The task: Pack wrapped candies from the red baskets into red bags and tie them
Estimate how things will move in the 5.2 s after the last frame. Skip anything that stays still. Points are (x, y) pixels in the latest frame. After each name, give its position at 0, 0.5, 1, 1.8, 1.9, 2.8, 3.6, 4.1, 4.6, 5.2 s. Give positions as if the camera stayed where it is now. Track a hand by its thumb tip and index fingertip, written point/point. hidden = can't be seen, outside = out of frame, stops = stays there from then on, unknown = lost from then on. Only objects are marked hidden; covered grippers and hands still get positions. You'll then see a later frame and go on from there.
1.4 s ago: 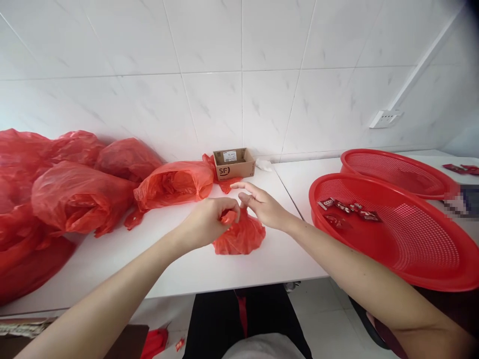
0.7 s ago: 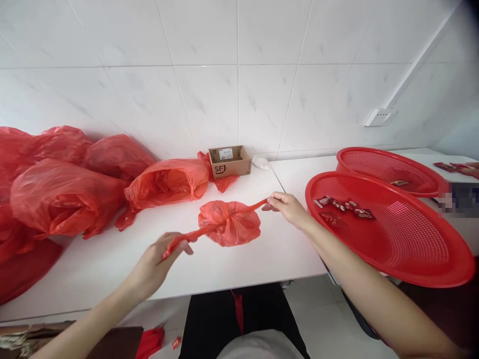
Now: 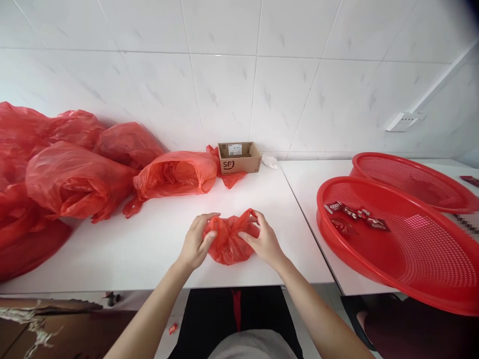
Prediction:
small red plastic bag: (231, 240) (231, 238) (233, 246) (233, 247) (232, 248) (237, 252) (243, 251) (129, 236) hidden hidden
left hand: (215, 227)/(219, 217) (213, 234)/(215, 240) (217, 235)/(220, 224) (215, 241)/(224, 243) (216, 240)/(221, 246) (224, 262)/(237, 254) (229, 260)/(232, 238) (97, 223)/(105, 220) unknown
right hand: (242, 232)/(249, 212) (246, 232)/(245, 215) (249, 231)/(251, 215) (244, 235)/(241, 232) (244, 237)/(243, 240) (243, 221)/(239, 224) (249, 200)/(246, 200) (250, 202)/(250, 199) (248, 206)/(247, 203) (245, 207)/(244, 204)

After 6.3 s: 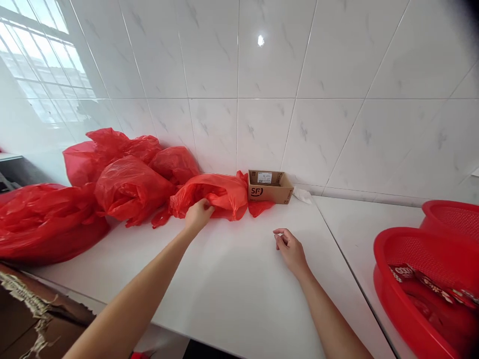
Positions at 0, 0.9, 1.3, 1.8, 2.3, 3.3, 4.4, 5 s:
small red plastic bag: (213, 200) (266, 274) (257, 268) (262, 258) (259, 254) (263, 243) (251, 270) (264, 290)
left hand: (212, 205)/(209, 208) (249, 268)/(247, 265) (221, 258)/(220, 260) (237, 281)/(233, 267) (220, 261)/(222, 263) (241, 273)/(238, 274) (219, 254)/(218, 225) (227, 279)/(240, 273)
right hand: (276, 235)/(274, 236) (273, 243)/(269, 234) (301, 225)/(298, 223) (299, 226)/(297, 226) (303, 231)/(303, 225) (253, 265)/(240, 263) (278, 300)/(272, 263) (305, 307)/(288, 272)

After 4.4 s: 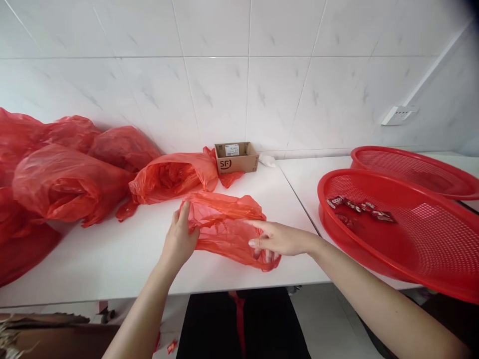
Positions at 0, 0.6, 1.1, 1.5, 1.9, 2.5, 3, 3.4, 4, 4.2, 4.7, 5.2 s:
small red plastic bag: (227, 229) (240, 241) (253, 243) (257, 281) (251, 265) (249, 260) (228, 230) (226, 228) (230, 235) stops
red plastic basket: (400, 229) (400, 229) (407, 225) (343, 214) (338, 215) (332, 216) stops
dark red wrapped candy: hidden hidden hidden hidden (305, 207) (218, 249) stops
red candy packet with white label: hidden hidden hidden hidden hidden hidden hidden (315, 200) (248, 213) (235, 243) stops
red candy packet with white lettering: (335, 202) (335, 202) (335, 202) (335, 202) (335, 202) (335, 202) (335, 202) (335, 202) (315, 202) (309, 201) (295, 201) (276, 192)
left hand: (196, 225)/(189, 201) (206, 241)/(218, 235) (222, 236)/(224, 222) (217, 241)/(222, 232) (212, 240)/(220, 222) (209, 240)/(217, 220) (196, 228)/(193, 209) (202, 231)/(203, 211) stops
right hand: (249, 242)/(243, 219) (272, 243)/(259, 223) (343, 233)/(338, 216) (287, 193)/(285, 183) (300, 211)/(293, 204) (273, 213)/(258, 196) (307, 209)/(302, 192) (307, 202)/(304, 198) (260, 206)/(247, 193) (275, 187)/(263, 182) (298, 209)/(289, 202) (282, 189)/(269, 173)

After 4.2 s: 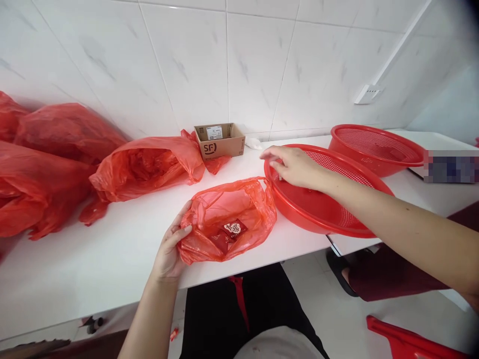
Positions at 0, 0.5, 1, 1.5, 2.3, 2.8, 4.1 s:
red candy packet with white lettering: (297, 180) (284, 181) (272, 172) (244, 215) stops
small red wrapped candy: hidden hidden hidden hidden (301, 183) (267, 184) (230, 221)
red candy packet with white label: hidden hidden hidden (321, 187) (321, 187) hidden (296, 173)
right hand: (269, 168)/(255, 163) (287, 189)/(278, 183) (279, 168)/(263, 152) (250, 206)/(232, 199) (297, 183)/(289, 178) (272, 177)/(255, 162) (300, 168)/(295, 160)

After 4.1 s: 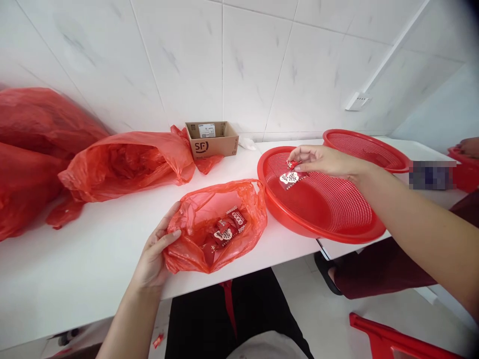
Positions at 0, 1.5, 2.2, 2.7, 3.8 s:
small red plastic bag: (216, 226) (206, 228) (212, 228) (208, 230) (164, 198)
red candy packet with white label: (290, 177) (218, 211) (218, 211) (218, 211) hidden
small red wrapped candy: hidden (230, 215) (232, 231) (232, 231) hidden
left hand: (181, 228)/(176, 203) (180, 230)/(177, 204) (178, 230)/(165, 208) (160, 260)/(163, 263) (44, 171)/(61, 144)
right hand: (295, 171)/(290, 163) (239, 212)/(235, 211) (267, 241)/(253, 226) (248, 224)/(240, 197) (303, 128)/(274, 113)

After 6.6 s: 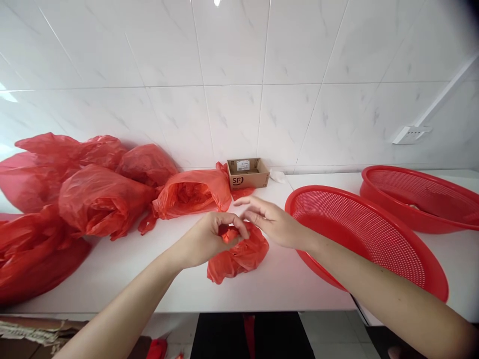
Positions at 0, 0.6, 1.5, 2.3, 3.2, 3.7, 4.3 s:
small red plastic bag: (239, 252) (249, 257) (240, 265) (244, 265) (252, 267) (249, 266) (245, 268)
left hand: (236, 242)/(246, 241) (206, 240)/(209, 246) (233, 237)/(234, 246) (227, 250)/(229, 252) (236, 276)/(239, 265) (246, 282)/(254, 278) (231, 260)/(239, 250)
right hand: (246, 214)/(234, 209) (272, 223)/(276, 233) (252, 246)/(253, 237) (260, 249)/(261, 239) (269, 230)/(269, 223) (264, 226)/(259, 235) (252, 238)/(248, 240)

